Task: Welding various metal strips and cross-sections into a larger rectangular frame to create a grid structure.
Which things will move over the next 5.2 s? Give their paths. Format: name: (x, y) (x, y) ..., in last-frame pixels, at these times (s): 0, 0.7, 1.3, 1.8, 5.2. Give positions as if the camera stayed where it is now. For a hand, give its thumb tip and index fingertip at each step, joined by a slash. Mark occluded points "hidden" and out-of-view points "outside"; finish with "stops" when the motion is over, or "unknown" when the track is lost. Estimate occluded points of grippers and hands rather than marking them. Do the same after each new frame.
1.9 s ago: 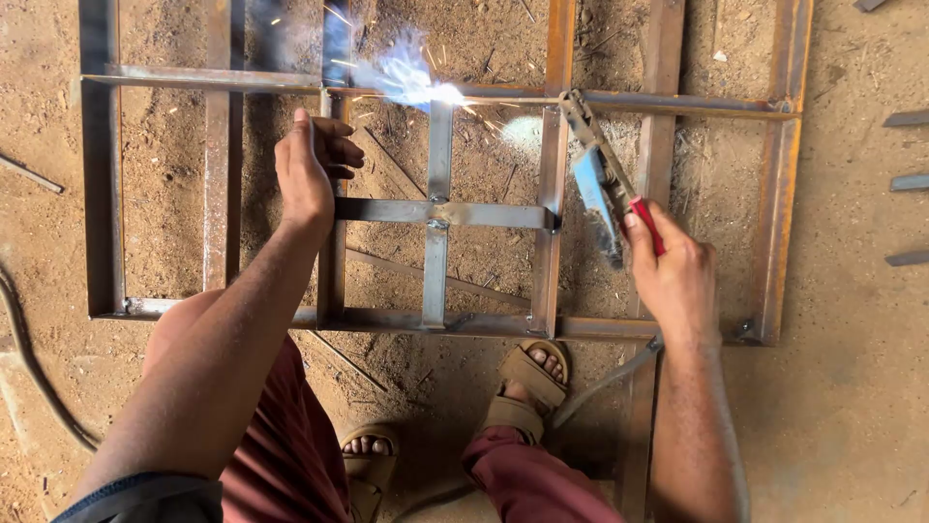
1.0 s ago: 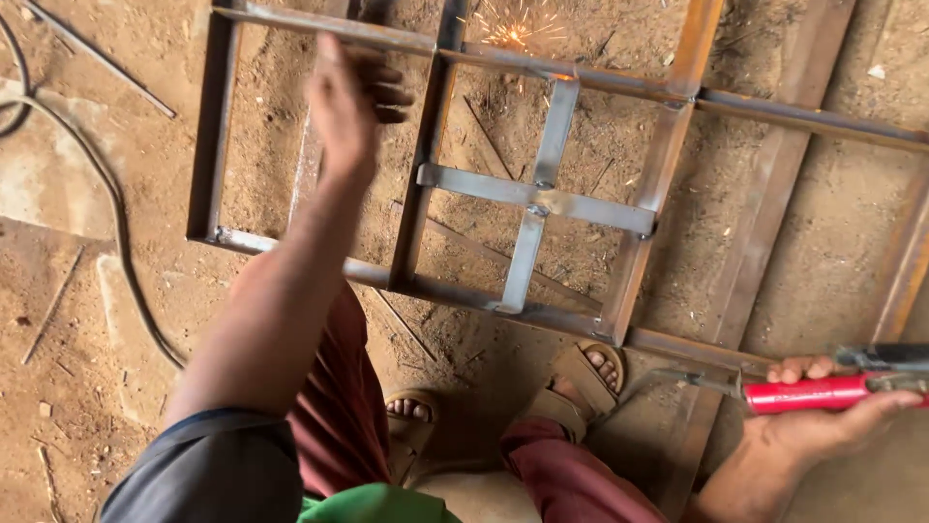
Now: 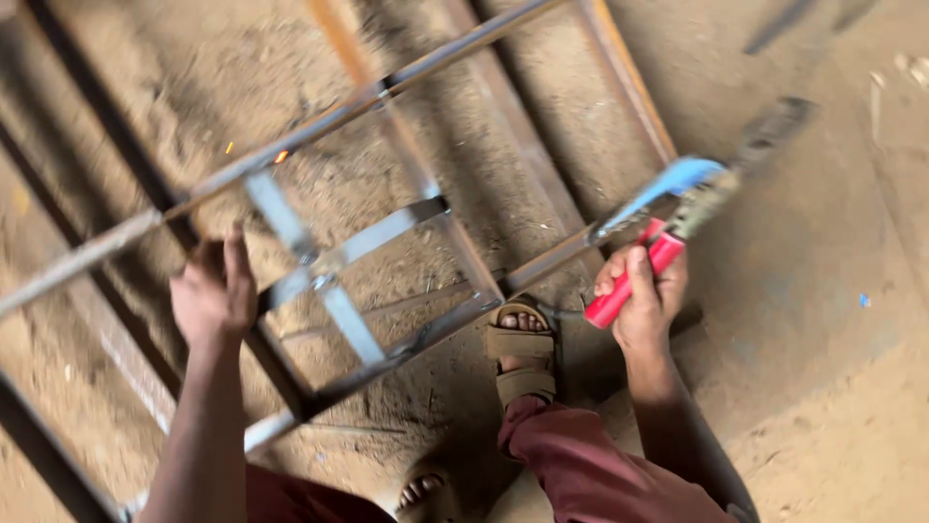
red-handled welding electrode holder: (682, 225) (717, 279) (782, 337) (893, 350) hidden
grey welding cable: (559, 311) (685, 347) (133, 347) outside hidden
left hand: (235, 230)/(234, 247) (304, 303)/(303, 298) (245, 476)/(103, 466) outside outside
right hand: (638, 250)/(647, 228) (706, 315)/(738, 299) (762, 350)/(769, 343) (892, 401)/(883, 377) unknown

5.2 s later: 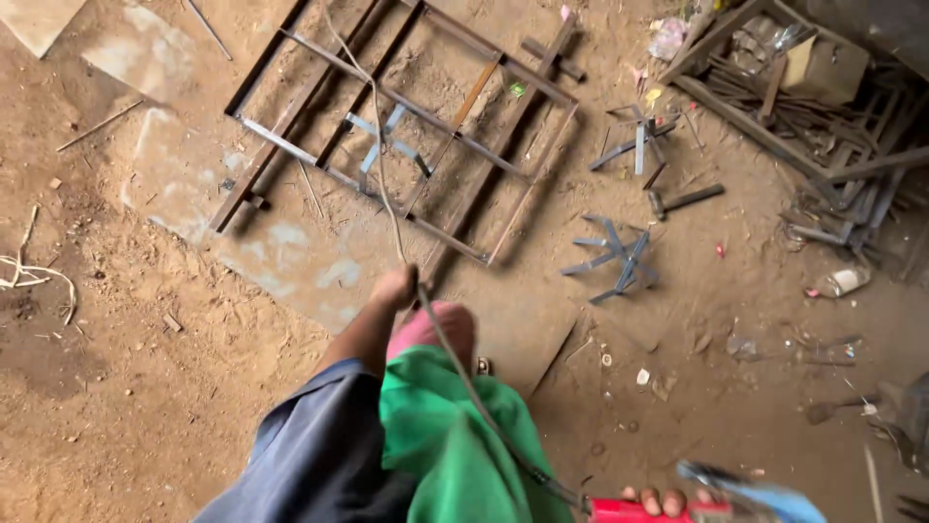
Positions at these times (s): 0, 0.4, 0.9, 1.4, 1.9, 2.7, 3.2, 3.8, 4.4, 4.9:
red-handled welding electrode holder: (711, 506) (761, 410) (706, 218) (729, 99) (519, 139) (451, 234) (451, 230) (472, 224) (475, 226) (479, 231)
grey welding cable: (392, 218) (381, 162) (544, 78) outside (561, 47) (540, 147) (518, 147) (525, 133) (516, 112) (511, 115)
bent metal strip cross: (643, 135) (643, 135) (643, 135) (643, 135) (643, 135) (628, 61) (613, 39) (603, 50) stops
bent metal strip cross: (629, 261) (629, 261) (629, 261) (629, 261) (629, 261) (629, 261) (629, 261) (629, 261) (568, 172) (586, 60)
bent metal strip cross: (610, 254) (610, 254) (610, 254) (610, 254) (610, 254) (610, 254) (610, 254) (610, 254) (580, 193) (613, 74)
left hand: (423, 276)/(414, 275) (406, 254)/(382, 255) outside (507, 247)/(491, 242) (543, 165)/(540, 171) (491, 211)/(482, 221) (500, 212)/(491, 219) (513, 206)/(508, 214) (513, 211)/(513, 220) (516, 222)/(512, 233)
right hand: (722, 520)/(707, 496) (765, 442)/(743, 414) (699, 257)/(692, 247) (694, 153)/(694, 149) (555, 120)/(552, 123) (636, 101)/(643, 108) (619, 109)/(625, 116) (605, 208)/(612, 181) (586, 221)/(601, 220) (633, 89)/(646, 78)

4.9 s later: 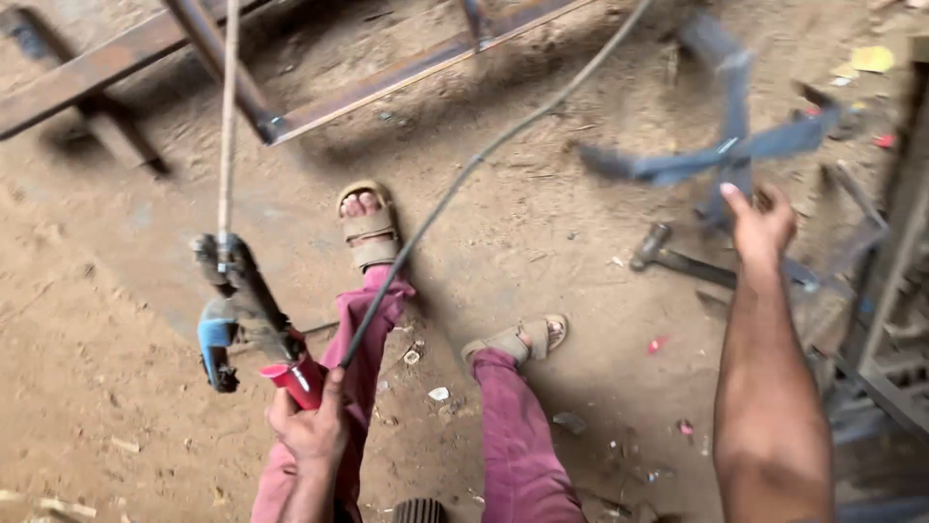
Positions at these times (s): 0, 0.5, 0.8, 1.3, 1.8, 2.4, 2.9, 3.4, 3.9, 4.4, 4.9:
red-handled welding electrode holder: (269, 334) (385, 357) (680, 470) (568, 415) (615, 371) (626, 359) (626, 359) hidden hidden hidden hidden
grey welding cable: (476, 160) (498, 163) outside (545, 307) (718, 264) outside stops
bent metal strip cross: (730, 151) (813, 188) (813, 188) (813, 188) (813, 188) (813, 188) outside (772, 99) (194, 161) (180, 178) (217, 140)
bent metal strip cross: (733, 171) (788, 199) stops
left hand: (343, 374)/(324, 388) (390, 432)/(384, 403) (355, 425)/(348, 405) (371, 257)/(358, 229) (413, 211)/(412, 203) (415, 200)/(408, 196) (418, 206)/(416, 195) (412, 225)/(406, 191) (172, 217)/(127, 215) (192, 165)/(177, 159) (192, 170)/(185, 159)
right hand: (726, 187)/(761, 185) (360, 408)/(364, 378) (696, 419)/(728, 406) (560, 431)/(561, 418) (567, 311)/(569, 314) (678, 249)/(679, 253) (926, 137)/(916, 163) outside (218, 66)/(264, 90) (262, 64)/(299, 83) (255, 54)/(287, 48)

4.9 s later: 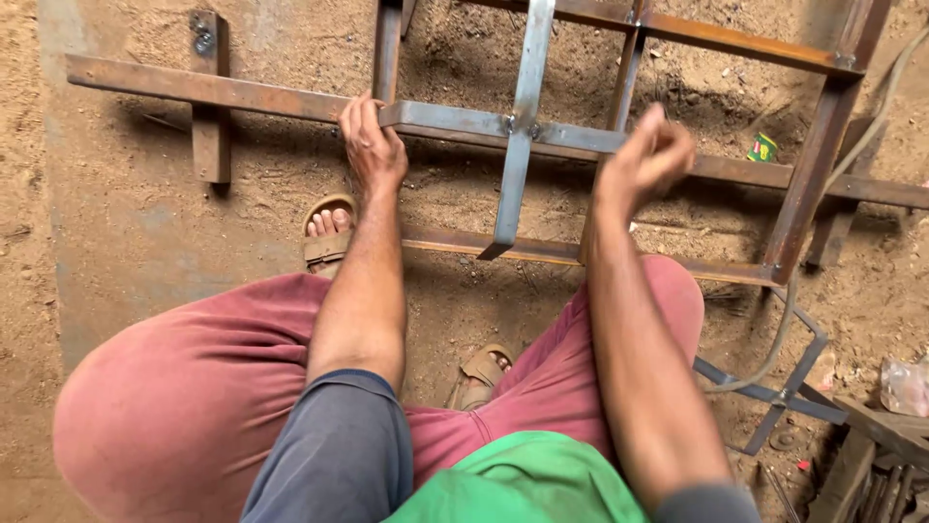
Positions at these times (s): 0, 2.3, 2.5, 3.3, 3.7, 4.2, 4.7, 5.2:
bent metal strip cross: (521, 128) (494, 118) (496, 114) (516, 49) (506, 59) (508, 50) (516, 68) (538, 90)
right hand: (660, 114)/(663, 127) (462, 251)/(478, 230) (465, 244)/(481, 224) (502, 190)/(489, 187) (491, 200)/(480, 191) (487, 195)/(483, 194) (494, 198)/(485, 195) (677, 150)/(680, 138)

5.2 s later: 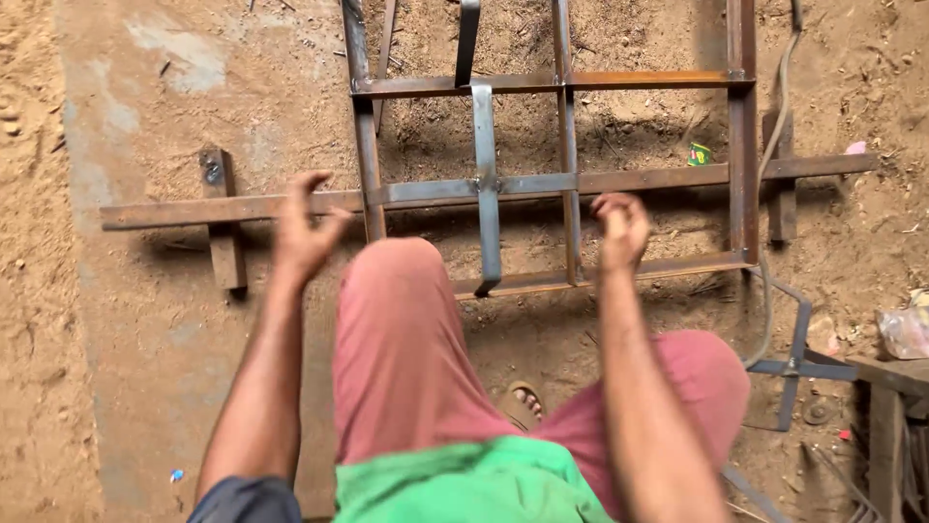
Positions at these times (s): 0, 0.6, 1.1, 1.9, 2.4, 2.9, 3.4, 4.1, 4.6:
bent metal strip cross: (488, 186) (510, 175) (503, 188) (513, 188) (499, 181) (500, 186) (500, 185) (484, 183) (493, 171)
left hand: (341, 205)/(334, 173) (383, 165)/(380, 175) (379, 164)/(380, 180) (374, 170)/(374, 183) (377, 172)/(373, 186) (376, 174)/(374, 190) (377, 178)/(377, 192) (350, 164)/(359, 182) (359, 159)/(364, 176)
right hand: (600, 205)/(598, 196) (610, 112)/(596, 152) (574, 123)/(575, 152) (512, 50)/(503, 59) (455, 30)/(459, 72) (451, 35)/(457, 74) (451, 45)/(458, 77) (540, 78)/(545, 79) (547, 93)/(550, 100)

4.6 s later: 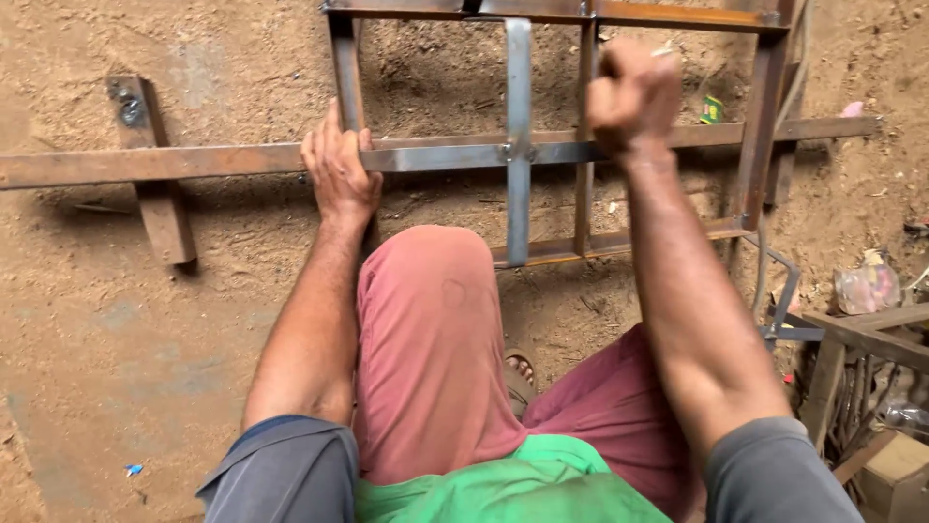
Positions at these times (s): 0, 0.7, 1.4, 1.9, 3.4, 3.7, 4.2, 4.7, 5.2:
bent metal strip cross: (518, 153) (518, 156) (515, 160) (501, 161) (445, 125) (432, 121) (430, 128) (445, 116) (450, 135)
left hand: (360, 130)/(362, 148) (352, 132)/(352, 149) (352, 133)/(351, 144) (347, 155)/(331, 90) (400, 211)/(398, 198) (422, 247)/(419, 237) (423, 243)/(415, 240) (414, 226)/(410, 231) (380, 202)/(389, 186)
right hand: (609, 78)/(611, 87) outside (634, 102)/(614, 140) (513, 237)/(484, 251) (454, 205)/(457, 204) (440, 224)/(448, 215) (441, 220)/(445, 219) (456, 228)/(456, 239) (452, 228)/(452, 237)

